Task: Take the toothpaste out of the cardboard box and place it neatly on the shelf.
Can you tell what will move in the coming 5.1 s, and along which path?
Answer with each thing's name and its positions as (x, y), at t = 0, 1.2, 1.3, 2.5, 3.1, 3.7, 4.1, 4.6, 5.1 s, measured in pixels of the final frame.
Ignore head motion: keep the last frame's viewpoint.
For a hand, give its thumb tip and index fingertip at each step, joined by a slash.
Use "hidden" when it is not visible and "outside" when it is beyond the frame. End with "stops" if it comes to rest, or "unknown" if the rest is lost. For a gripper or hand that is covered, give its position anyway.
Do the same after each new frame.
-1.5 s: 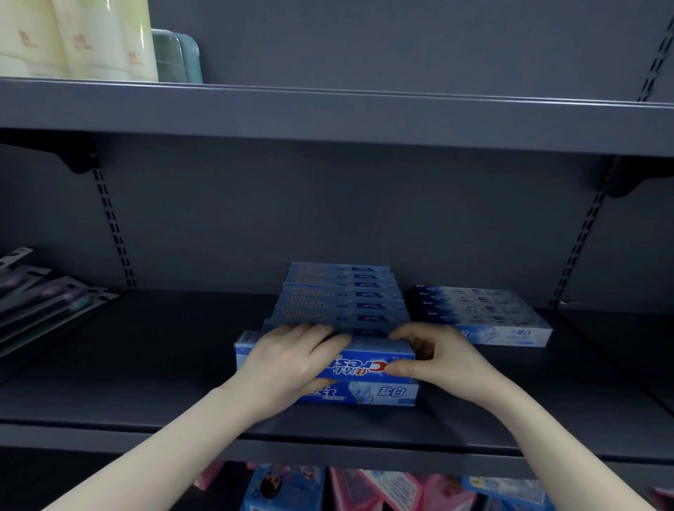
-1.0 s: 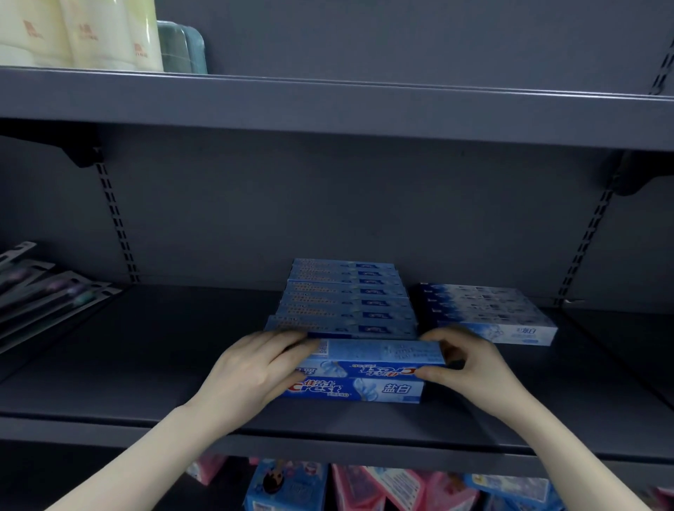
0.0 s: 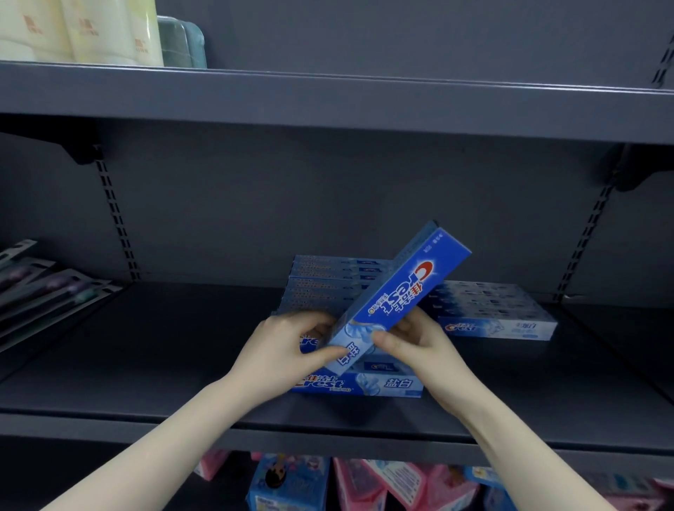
blue Crest toothpaste box: (398, 297) (350, 354) (350, 352) (345, 354) stops
left hand: (346, 349)/(341, 329) (294, 361)/(296, 317) (297, 359)/(276, 303) (296, 388)/(261, 323) outside/(311, 448) outside outside outside outside
right hand: (372, 336)/(370, 311) (397, 366)/(410, 311) (396, 364)/(418, 307) (403, 386)/(434, 335) outside/(465, 461) outside outside outside outside

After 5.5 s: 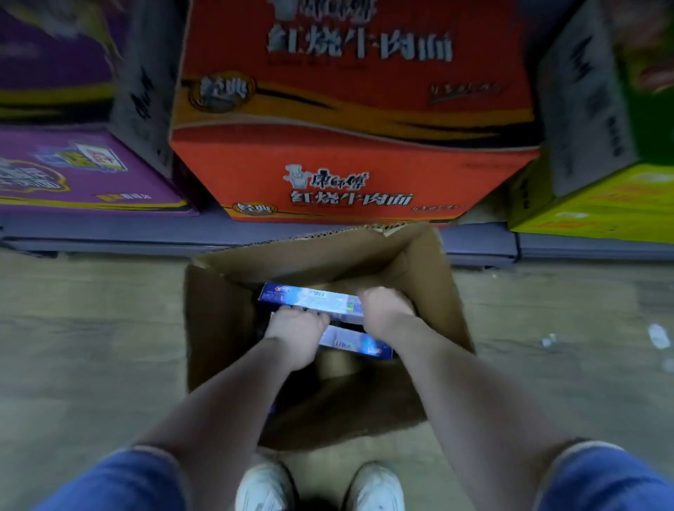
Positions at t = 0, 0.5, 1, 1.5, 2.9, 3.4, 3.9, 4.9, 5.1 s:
blue and white toothpaste box: (331, 337) (411, 428) hidden hidden hidden hidden hidden hidden hidden
left hand: (317, 329)/(322, 310) (352, 390)/(356, 263) unknown
right hand: (371, 314)/(364, 298) (588, 277)/(506, 221) unknown

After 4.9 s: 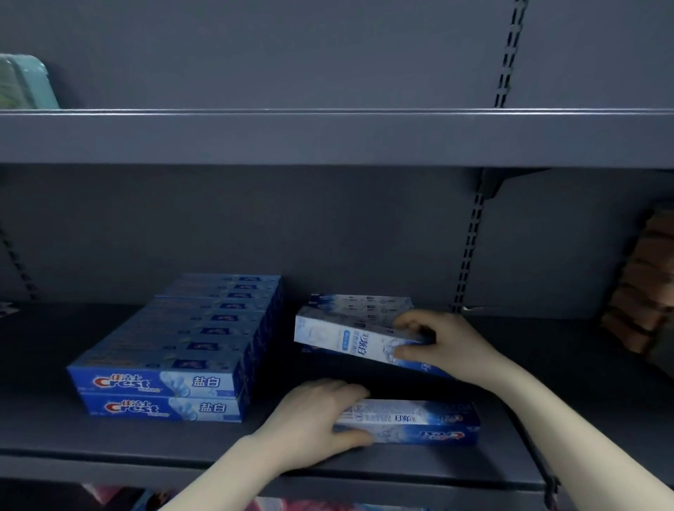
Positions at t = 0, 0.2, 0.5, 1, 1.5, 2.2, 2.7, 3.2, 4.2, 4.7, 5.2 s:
blue and white toothpaste box: (371, 343) (371, 341) (369, 334) (384, 296) (368, 324) (379, 358) (374, 365) (367, 373) (357, 351) (344, 357) (344, 357)
left hand: (379, 429)/(377, 386) (369, 386)/(361, 360) (379, 343)/(373, 306) (385, 304)/(384, 296) (333, 298)/(325, 283) (329, 358)/(323, 328) (329, 380)/(324, 344) (316, 373)/(307, 337) (315, 353)/(294, 318) (312, 366)/(304, 353) (314, 373)/(305, 402)
right hand: (390, 353)/(388, 327) (394, 354)/(393, 323) (389, 350)/(390, 316) (380, 359)/(373, 327) (414, 350)/(408, 336) (434, 367)/(428, 334) (436, 365)/(432, 348) (438, 393)/(424, 363) (414, 362)/(421, 325) (450, 378)/(452, 392) (439, 380)/(443, 395)

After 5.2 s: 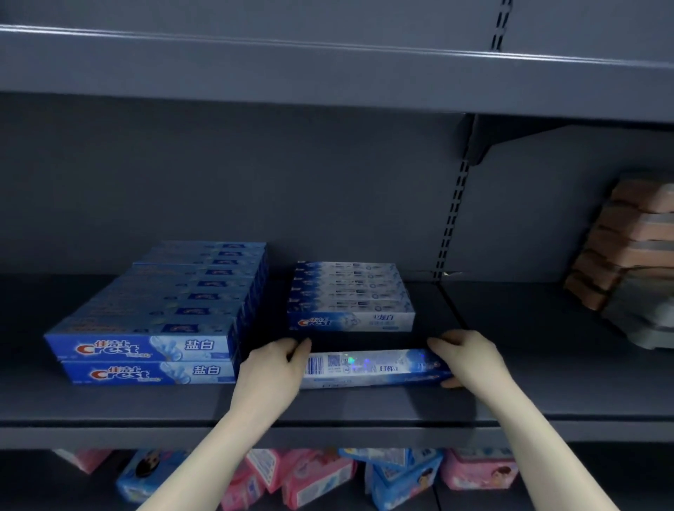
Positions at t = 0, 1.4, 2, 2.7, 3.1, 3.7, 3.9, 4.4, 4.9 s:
blue and white toothpaste box: (374, 368) (373, 311) (363, 342) (365, 354) (359, 356) (358, 355) (352, 339) (357, 327) (360, 326)
left hand: (308, 334)/(299, 362) (375, 355)/(361, 324) (334, 333)/(313, 311) (312, 351)/(302, 332) (300, 351)/(286, 326) (300, 361)/(293, 336) (299, 342)/(291, 318) (298, 331)/(288, 303) (308, 384)/(292, 341)
right hand: (426, 336)/(429, 349) (363, 356)/(367, 321) (421, 372)/(417, 344) (423, 360)/(422, 337) (421, 367)/(430, 342) (419, 372)/(419, 339) (409, 352)/(415, 317) (406, 336)/(413, 318) (395, 366)/(406, 337)

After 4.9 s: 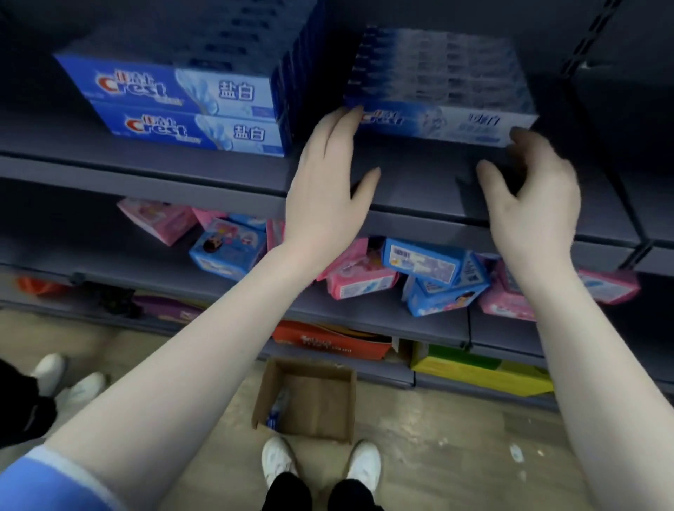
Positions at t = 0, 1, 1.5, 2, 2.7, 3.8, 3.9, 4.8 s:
blue and white toothpaste box: (278, 409) hidden hidden (280, 404) (291, 408) (283, 370) (285, 359) (440, 182)
left hand: (369, 166)/(355, 108) (294, 380)/(291, 351) (299, 415)/(289, 391) (289, 421)/(287, 401) (285, 425)/(296, 400) (238, 382)/(285, 360) (237, 369)/(283, 346) (355, 229)/(388, 134)
right hand: (488, 159)/(513, 126) (323, 373)/(331, 355) (310, 405)/(320, 387) (315, 407)/(327, 390) (319, 413)/(329, 397) (318, 378)/(320, 331) (320, 369)/(324, 321) (514, 239)/(541, 169)

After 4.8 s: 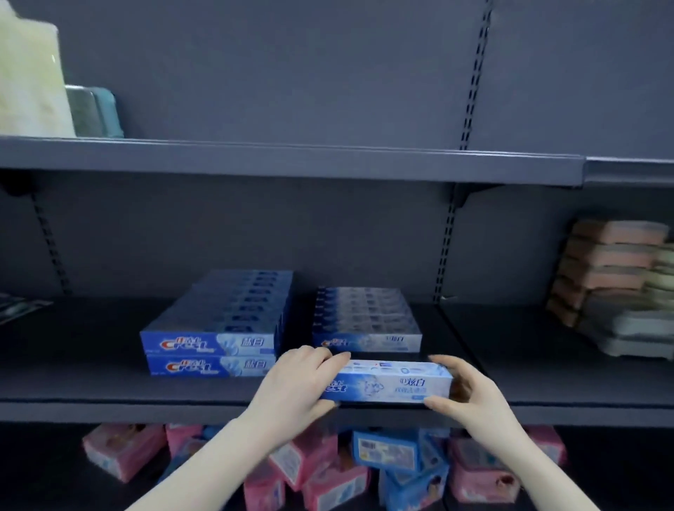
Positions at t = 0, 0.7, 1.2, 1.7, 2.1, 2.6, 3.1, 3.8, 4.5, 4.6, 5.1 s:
blue and white toothpaste box: (377, 381) (382, 362) (373, 351) (373, 347) (373, 347) (370, 348) (371, 350) (366, 349) (366, 349) (366, 349) hidden
left hand: (333, 419)/(345, 358) (349, 364)/(348, 345) (335, 357)/(326, 322) (335, 346)/(313, 306) (343, 344)/(321, 307) (330, 311)/(311, 303) (327, 303)/(317, 297) (332, 315)/(310, 297) (323, 479)/(292, 418) (311, 506)/(282, 445) outside
right hand: (428, 410)/(426, 367) (422, 378)/(421, 345) (411, 362)/(421, 329) (409, 354)/(420, 322) (404, 341)/(421, 318) (410, 299)/(410, 306) (406, 297)/(396, 306) (403, 322)/(414, 307) (367, 443)/(397, 408) (355, 472)/(385, 433) outside

